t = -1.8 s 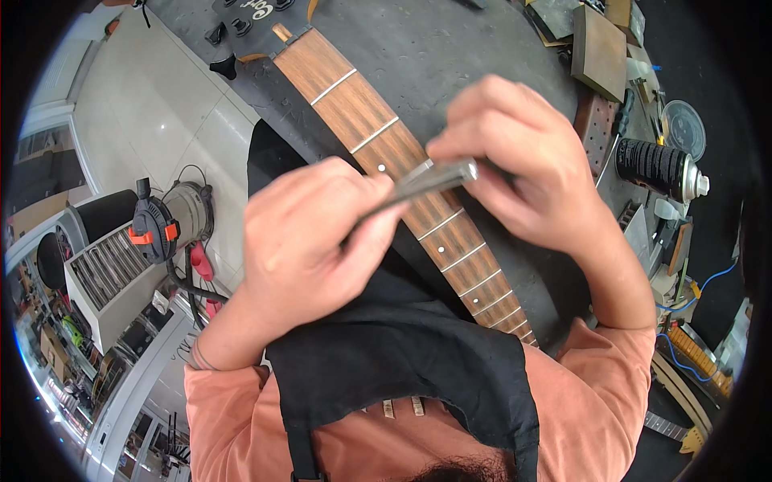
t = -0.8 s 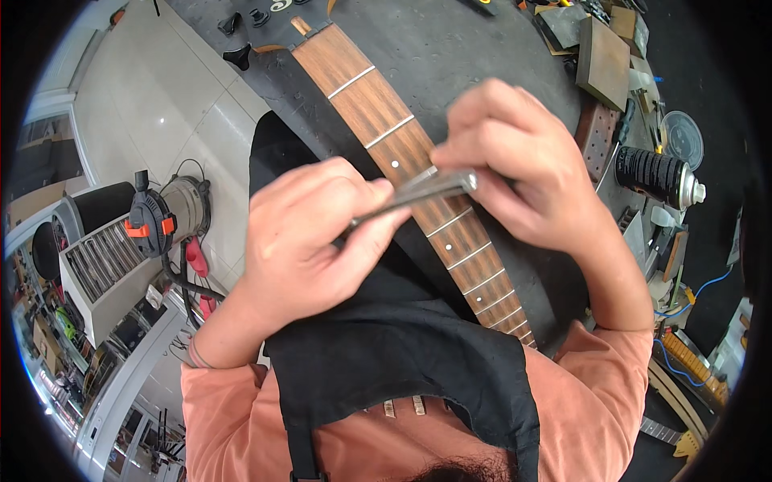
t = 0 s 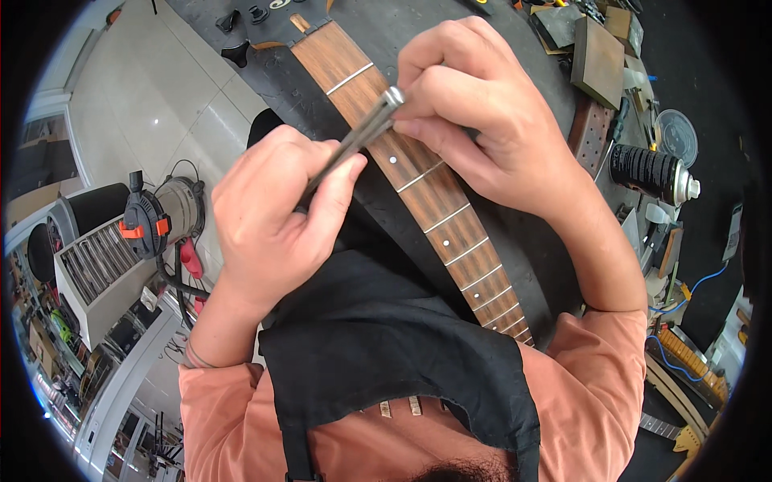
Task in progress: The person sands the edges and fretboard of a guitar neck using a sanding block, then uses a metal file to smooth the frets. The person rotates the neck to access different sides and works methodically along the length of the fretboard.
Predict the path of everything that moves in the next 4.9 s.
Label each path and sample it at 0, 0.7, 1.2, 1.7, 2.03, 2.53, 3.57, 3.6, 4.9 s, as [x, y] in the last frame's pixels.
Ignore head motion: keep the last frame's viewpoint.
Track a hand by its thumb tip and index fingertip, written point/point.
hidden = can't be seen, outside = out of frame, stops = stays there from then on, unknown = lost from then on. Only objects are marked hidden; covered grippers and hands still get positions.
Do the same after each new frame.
metal fret file with folding handle: [356, 141] [404, 216] [400, 216] [393, 217] [339, 145] [229, 121] [326, 105] [338, 115] [350, 162]
wooden guitar neck: [429, 195] [429, 195] [429, 195] [429, 195] [429, 195] [420, 177] [392, 140] stops
left hand: [353, 170]/[339, 164] [373, 217]/[362, 209] [374, 219]/[360, 212] [366, 221]/[352, 216] [332, 166]/[318, 170] [231, 148]/[229, 141] [319, 131]/[303, 123] [325, 141]/[308, 128] [334, 178]/[316, 167]
right hand: [418, 132]/[410, 120] [457, 181]/[433, 167] [446, 183]/[435, 168] [436, 179]/[434, 169] [405, 120]/[406, 108] [442, 213]/[476, 226] [394, 83]/[375, 66] [402, 89]/[381, 73] [423, 123]/[385, 110]

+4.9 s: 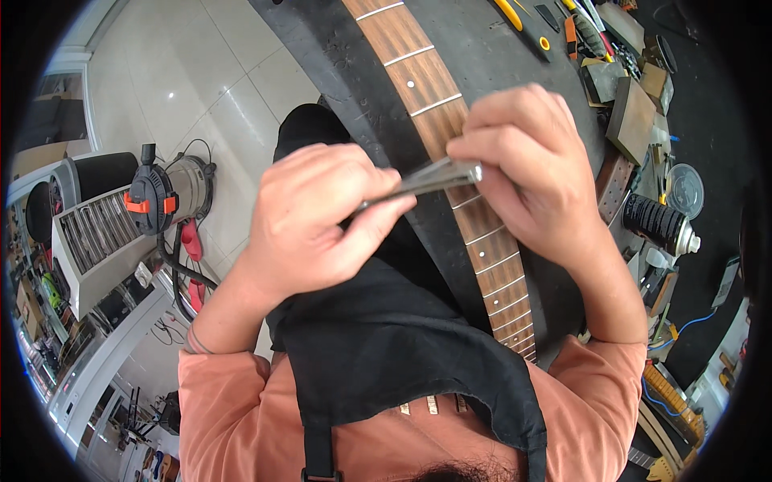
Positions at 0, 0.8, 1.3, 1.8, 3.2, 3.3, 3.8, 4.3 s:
metal fret file with folding handle: [416, 183] [389, 135] [405, 150] [411, 136] [429, 124] [418, 99] [422, 93] [429, 93]
left hand: [394, 194]/[384, 182] [377, 157]/[363, 150] [387, 169]/[375, 162] [393, 157]/[381, 153] [420, 145]/[403, 143] [416, 125]/[402, 123] [416, 116]/[398, 118] [424, 121]/[406, 121]
right hand: [487, 159]/[462, 142] [460, 133]/[450, 118] [475, 136]/[460, 124] [469, 136]/[473, 126] [488, 127]/[495, 123] [481, 105]/[490, 102] [483, 98]/[488, 93] [489, 103]/[491, 92]

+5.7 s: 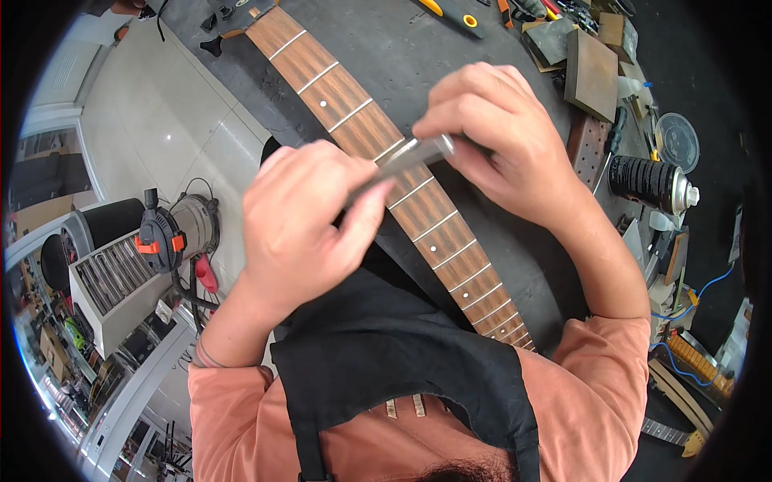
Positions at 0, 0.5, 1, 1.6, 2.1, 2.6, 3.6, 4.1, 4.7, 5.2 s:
metal fret file with folding handle: [396, 165] [389, 156] [389, 152] [411, 207] [412, 214] [402, 206] [361, 166] [356, 169] [380, 217] [382, 230]
left hand: [376, 181]/[368, 176] [380, 177]/[368, 176] [376, 177]/[370, 172] [392, 211]/[383, 205] [390, 219]/[376, 213] [385, 219]/[367, 213] [362, 195]/[345, 196] [355, 198]/[338, 197] [363, 235]/[350, 227] [371, 243]/[350, 236]
right hand: [444, 147]/[429, 130] [441, 144]/[436, 132] [443, 142]/[436, 129] [453, 175]/[451, 170] [452, 178]/[447, 170] [450, 179]/[442, 170] [421, 155]/[414, 146] [411, 154]/[405, 147] [426, 183]/[423, 179] [427, 193]/[432, 189]

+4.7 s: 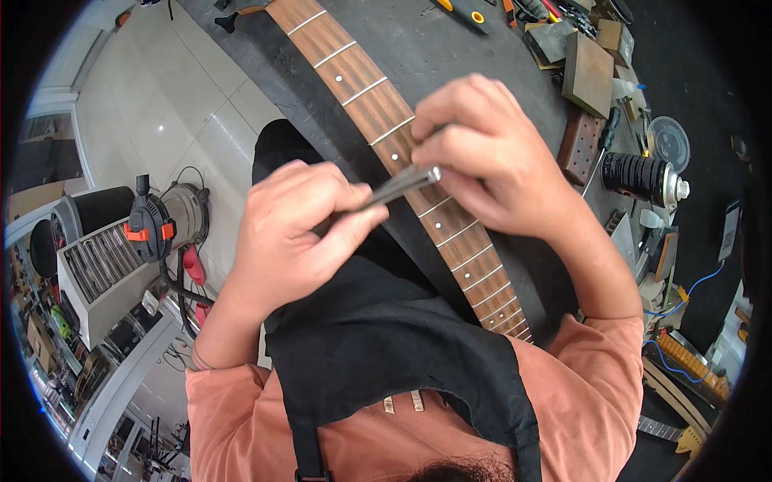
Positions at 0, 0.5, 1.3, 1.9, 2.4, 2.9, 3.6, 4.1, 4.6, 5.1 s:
metal fret file with folding handle: [386, 193] [387, 206] [379, 178] [363, 164] [376, 184] [378, 184] [406, 234] [409, 225] [405, 204] [401, 172]
left hand: [366, 213]/[355, 203] [375, 220]/[354, 211] [364, 193]/[347, 186] [358, 181]/[341, 184] [371, 201]/[362, 196] [375, 206]/[362, 206] [392, 243]/[378, 240] [397, 237]/[385, 231] [400, 226]/[386, 219] [397, 199]/[384, 201]
right hand: [433, 163]/[431, 156] [433, 172]/[439, 166] [417, 148]/[424, 139] [420, 151]/[421, 132] [436, 173]/[437, 162] [434, 176]/[439, 172] [453, 205]/[455, 199] [466, 197]/[459, 189] [459, 190]/[463, 182] [459, 166]/[462, 162]

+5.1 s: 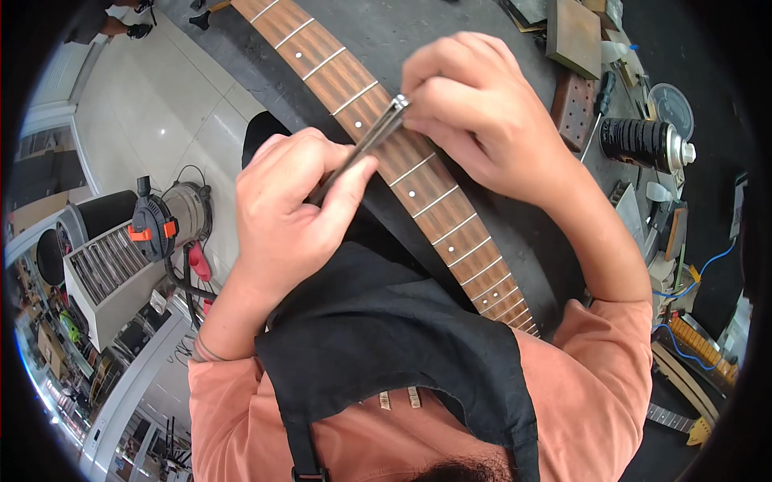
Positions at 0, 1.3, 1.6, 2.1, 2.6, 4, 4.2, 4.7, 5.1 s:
metal fret file with folding handle: [368, 142] [378, 126] [409, 177] [409, 178] [305, 122] [378, 128] [396, 158] [380, 136] [382, 154]
left hand: [368, 171]/[352, 173] [375, 154]/[358, 157] [395, 190]/[378, 189] [398, 192]/[381, 192] [308, 155]/[301, 152] [371, 151]/[361, 142] [385, 172]/[374, 160] [373, 160]/[362, 155] [375, 177]/[361, 167]
right hand: [431, 131]/[431, 125] [437, 119]/[437, 106] [457, 148]/[457, 140] [466, 151]/[453, 132] [436, 209]/[451, 201] [439, 110]/[420, 98] [450, 129]/[443, 121] [433, 125]/[430, 114] [435, 136]/[433, 124]

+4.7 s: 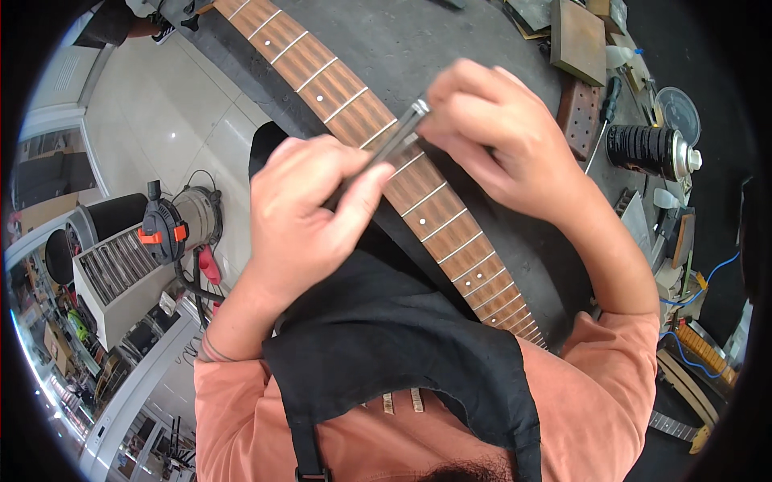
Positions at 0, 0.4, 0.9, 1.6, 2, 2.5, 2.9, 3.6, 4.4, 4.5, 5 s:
metal fret file with folding handle: [386, 148] [388, 166] [366, 142] [383, 181] [378, 191] [352, 155] [349, 159] [362, 191] [319, 154] [359, 184] [389, 208]
left hand: [379, 171]/[368, 167] [382, 188]/[367, 179] [363, 171]/[349, 168] [374, 200]/[358, 197] [370, 206]/[352, 202] [352, 186]/[332, 187] [350, 191]/[329, 188] [357, 215]/[339, 209] [327, 187]/[311, 194] [355, 208]/[338, 211] [371, 223]/[361, 218]
right hand: [439, 137]/[435, 126] [441, 147]/[439, 136] [424, 124]/[416, 120] [432, 155]/[423, 147] [429, 161]/[420, 151] [409, 139]/[403, 131] [408, 142]/[405, 136] [415, 161]/[410, 156] [457, 112]/[446, 92] [455, 147]/[445, 121] [430, 181]/[430, 172]

